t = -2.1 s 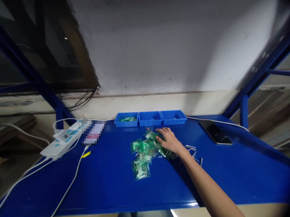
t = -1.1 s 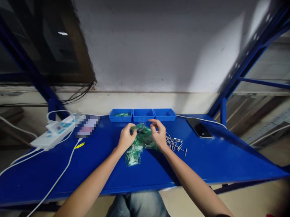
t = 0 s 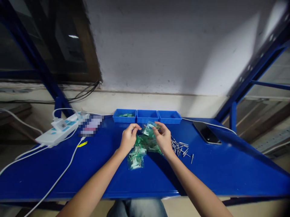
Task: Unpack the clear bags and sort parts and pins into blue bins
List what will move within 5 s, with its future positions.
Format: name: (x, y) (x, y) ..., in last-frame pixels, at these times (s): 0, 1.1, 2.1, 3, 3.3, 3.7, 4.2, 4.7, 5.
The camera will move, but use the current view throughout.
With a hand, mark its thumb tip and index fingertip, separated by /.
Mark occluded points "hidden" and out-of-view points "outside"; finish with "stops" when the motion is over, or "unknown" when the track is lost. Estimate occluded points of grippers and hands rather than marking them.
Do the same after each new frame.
clear bag of green and white parts: (149, 129) (146, 131) (148, 128) (144, 129) (147, 128) (142, 131) (145, 129) (146, 130) (148, 130)
left hand: (136, 128)/(138, 128) (141, 134)/(145, 136) (140, 126)/(145, 130) (139, 130)/(142, 128) (144, 133)/(147, 132) (139, 127)/(141, 128) (141, 128)/(145, 131) (142, 132)/(145, 128) (147, 138)/(150, 129)
right hand: (153, 127)/(154, 123) (150, 132)/(149, 130) (153, 128)/(150, 127) (152, 125)/(145, 132) (149, 130)/(148, 133) (149, 135)/(142, 131) (146, 132)/(143, 129) (149, 128)/(145, 134) (151, 128)/(149, 128)

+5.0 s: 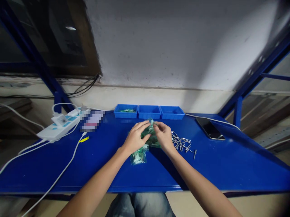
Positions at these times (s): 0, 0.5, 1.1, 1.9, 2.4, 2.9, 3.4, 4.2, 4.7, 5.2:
clear bag of green and white parts: (150, 125) (144, 124) (146, 124) (122, 96) (127, 110) stops
left hand: (150, 133)/(152, 125) (142, 124)/(143, 123) (138, 120)/(146, 127) (124, 102)/(121, 93) (147, 120)/(143, 122) (143, 124)/(146, 120) (145, 121)/(148, 121) (146, 123)/(148, 123) (149, 127)/(152, 128) (146, 122)/(148, 121)
right hand: (154, 124)/(151, 124) (147, 130)/(145, 127) (152, 127)/(147, 123) (151, 127)/(147, 126) (156, 122)/(153, 124) (154, 124)/(151, 127) (153, 124)/(154, 118) (153, 127)/(150, 127) (155, 124)/(155, 122) (153, 126)/(151, 125)

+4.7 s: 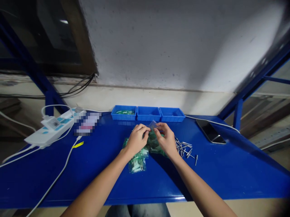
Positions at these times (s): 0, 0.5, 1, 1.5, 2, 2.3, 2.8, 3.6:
small clear bag of metal pins: (153, 126) (150, 125) (149, 127) (150, 126) (171, 97) (150, 115) (150, 115) hidden
clear bag of green parts and pins: hidden hidden hidden hidden hidden (136, 126) (147, 129) (136, 121)
left hand: (149, 132)/(152, 132) (146, 126)/(148, 126) (148, 127)/(150, 129) (146, 127)/(148, 126) (139, 132)/(137, 127) (136, 128)/(136, 121) (143, 125)/(144, 121) (135, 122)/(133, 120)
right hand: (155, 129)/(155, 126) (153, 131)/(150, 130) (155, 130)/(151, 128) (152, 130)/(152, 127) (173, 107)/(173, 102) (149, 131)/(148, 127) (153, 127)/(153, 130) (146, 107)/(147, 109)

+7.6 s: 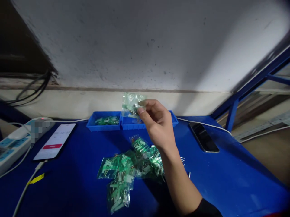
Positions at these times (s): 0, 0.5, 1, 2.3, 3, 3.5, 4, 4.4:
clear bag of green parts and pins: (134, 105) (132, 106) (141, 103) (138, 103) (134, 109) (127, 111) (125, 111) (126, 141)
right hand: (140, 109)/(140, 107) (140, 110)/(139, 108) (147, 106)/(147, 106) (145, 107)/(144, 108) (138, 111)/(137, 112) (130, 112)/(131, 115) (129, 115)/(129, 118) (132, 143)/(131, 143)

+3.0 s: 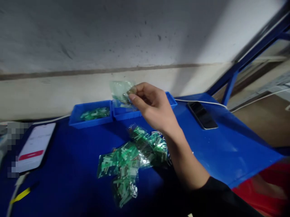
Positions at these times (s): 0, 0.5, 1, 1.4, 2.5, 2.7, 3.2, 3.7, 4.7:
clear bag of green parts and pins: (123, 93) (112, 98) (108, 99) (120, 135) (125, 141) (127, 139) (125, 144) (128, 145) (129, 143)
right hand: (128, 95)/(128, 97) (117, 99)/(119, 103) (117, 102)/(118, 107) (127, 137)/(127, 136) (133, 145)/(129, 140) (133, 144)/(133, 142) (137, 145)/(134, 148) (134, 142)/(134, 141) (137, 140)/(135, 143)

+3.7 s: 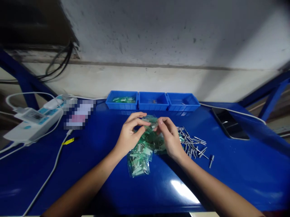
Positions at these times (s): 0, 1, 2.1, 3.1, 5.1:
clear bag of green parts and pins: (151, 123) (152, 121) (120, 88) (122, 99) (122, 99)
left hand: (144, 126)/(148, 126) (145, 124)/(148, 123) (120, 96)/(119, 92) (141, 129)/(140, 126) (140, 128)/(143, 126)
right hand: (157, 121)/(157, 122) (159, 122)/(156, 125) (163, 121)/(159, 120) (147, 131)/(146, 122) unknown

